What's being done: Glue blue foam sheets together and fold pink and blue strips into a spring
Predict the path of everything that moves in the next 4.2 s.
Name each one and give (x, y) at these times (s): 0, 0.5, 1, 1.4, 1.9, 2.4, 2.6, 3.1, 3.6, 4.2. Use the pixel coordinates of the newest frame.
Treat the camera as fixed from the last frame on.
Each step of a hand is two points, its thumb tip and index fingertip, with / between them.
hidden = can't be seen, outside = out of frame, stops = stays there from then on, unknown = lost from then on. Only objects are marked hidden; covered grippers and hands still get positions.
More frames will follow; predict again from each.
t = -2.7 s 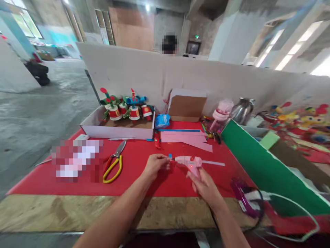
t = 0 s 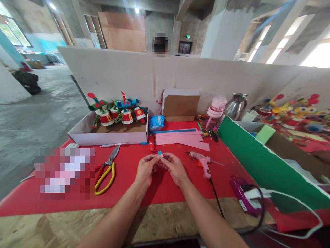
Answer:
pink and blue folded spring: (160, 154) (161, 155) (162, 157) (163, 159) (165, 159) (167, 160) (167, 159) (167, 156) (164, 158) (165, 158)
left hand: (162, 156)/(160, 157) (164, 157)/(160, 157) (165, 157)/(163, 157) (161, 158)/(164, 158) (160, 159)/(166, 158) (160, 161)/(168, 158) (161, 159)/(167, 155) (166, 159)/(167, 157) (165, 159)/(164, 164) (166, 157)/(163, 160)
right hand: (161, 158)/(162, 155) (163, 158)/(162, 157) (164, 159)/(163, 159) (165, 159)/(164, 159) (166, 160)/(166, 159) (168, 157)/(168, 159) (169, 157)/(169, 158) (168, 156)/(169, 155) (167, 158)/(166, 158) (167, 156)/(166, 157)

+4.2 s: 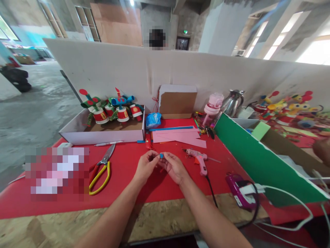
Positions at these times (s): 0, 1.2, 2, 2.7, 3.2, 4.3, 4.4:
scissors with red and yellow handles: (103, 164) (119, 168) (147, 171) stops
left hand: (162, 155)/(160, 158) (110, 187)/(108, 184) (138, 181)/(138, 178) stops

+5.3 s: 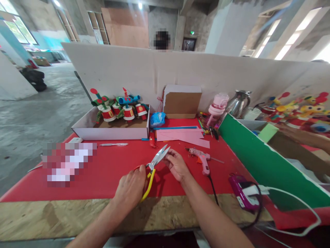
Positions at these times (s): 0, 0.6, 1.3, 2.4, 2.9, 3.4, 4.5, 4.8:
pink and blue folded spring: hidden (166, 151) (168, 151) (170, 152) (171, 156) (175, 154) (181, 142) (175, 153)
scissors with red and yellow handles: (152, 166) (138, 163) (115, 162) stops
left hand: (142, 175)/(143, 175) (131, 173)/(131, 171) (130, 172)/(132, 168) (166, 237)/(164, 193) (161, 200)/(162, 172) (160, 185)/(161, 165) outside/(185, 236) outside/(179, 230)
right hand: (164, 154)/(166, 153) (168, 151)/(168, 147) (170, 148)/(170, 147) (171, 149)/(172, 149) (172, 152)/(173, 152) (175, 150)/(177, 150) (184, 138)/(184, 138) (176, 149)/(177, 150)

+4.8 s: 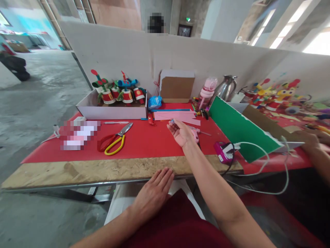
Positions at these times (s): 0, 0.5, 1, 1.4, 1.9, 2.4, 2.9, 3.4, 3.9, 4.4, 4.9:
pink and blue folded spring: (172, 122) (150, 145) (153, 142) (157, 133) (155, 125) (157, 123) (156, 124) (153, 124) stops
left hand: (169, 191)/(175, 175) (145, 190)/(146, 169) (157, 185)/(154, 163) (142, 185)/(141, 162) (147, 135)/(150, 136) (153, 121)/(155, 120) (155, 127)/(157, 124) (151, 124)/(153, 121) (151, 125)/(153, 123) (152, 125)/(153, 123) (149, 124)/(153, 122)
right hand: (172, 119)/(173, 119) (150, 142)/(152, 141) (153, 140)/(154, 140) (157, 128)/(158, 127) (155, 123)/(157, 123) (158, 121)/(159, 122) (158, 121)/(160, 123) (161, 120)/(160, 123) (162, 120)/(164, 125) (159, 121)/(161, 124) (164, 117)/(161, 124)

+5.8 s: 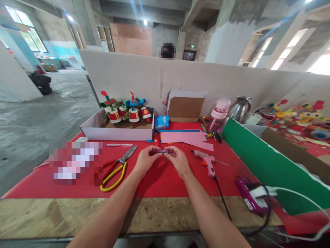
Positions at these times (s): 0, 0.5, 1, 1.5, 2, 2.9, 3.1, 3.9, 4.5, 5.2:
pink and blue folded spring: (163, 151) (163, 149) (164, 151) (166, 151) (164, 151) (164, 154) (162, 154) (162, 160) stops
long blue strip: (150, 141) (150, 141) (150, 141) (150, 141) (150, 141) (150, 141) (150, 141) (150, 141) (159, 143) (137, 149)
left hand: (162, 152)/(161, 150) (158, 149)/(157, 147) (161, 152)/(160, 148) (159, 152)/(159, 147) (161, 153)/(160, 149) (163, 156)/(163, 150) (161, 155)/(162, 153) (150, 147)/(152, 149) (142, 143)/(143, 147) (102, 146)/(106, 148)
right hand: (163, 154)/(165, 149) (167, 152)/(167, 145) (171, 145)/(166, 148) (167, 151)/(167, 149) (165, 153)/(165, 149) (164, 153)/(164, 152) (164, 153)/(165, 152) (182, 142)/(177, 153) (179, 143)/(174, 153) (176, 143)/(173, 152)

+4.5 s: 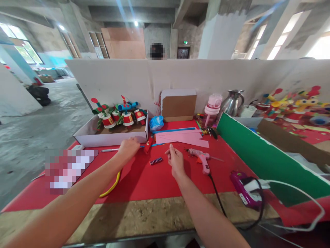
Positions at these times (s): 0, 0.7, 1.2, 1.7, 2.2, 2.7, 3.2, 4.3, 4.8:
pink and blue folded spring: (156, 161) (156, 161) (156, 161) (156, 161) (156, 161) (147, 146) (142, 145) (142, 145) hidden
long blue strip: (154, 145) (132, 152) (139, 144) (175, 147) (175, 148) (174, 149) (174, 146) (161, 153) (161, 149)
left hand: (136, 145)/(138, 149) (95, 152)/(99, 154) (111, 146)/(114, 142) (148, 152)/(147, 146) (151, 144)/(152, 145) (143, 149)/(146, 149) (159, 163)/(155, 173) (142, 161)/(137, 169) (152, 139)/(154, 141)
right hand: (171, 143)/(167, 154) (168, 143)/(166, 153) (155, 171)/(141, 171) (168, 142)/(164, 148) (174, 141)/(166, 147) (170, 142)/(167, 145) (173, 141)/(169, 144) (169, 145)/(168, 147) (164, 166)/(162, 170)

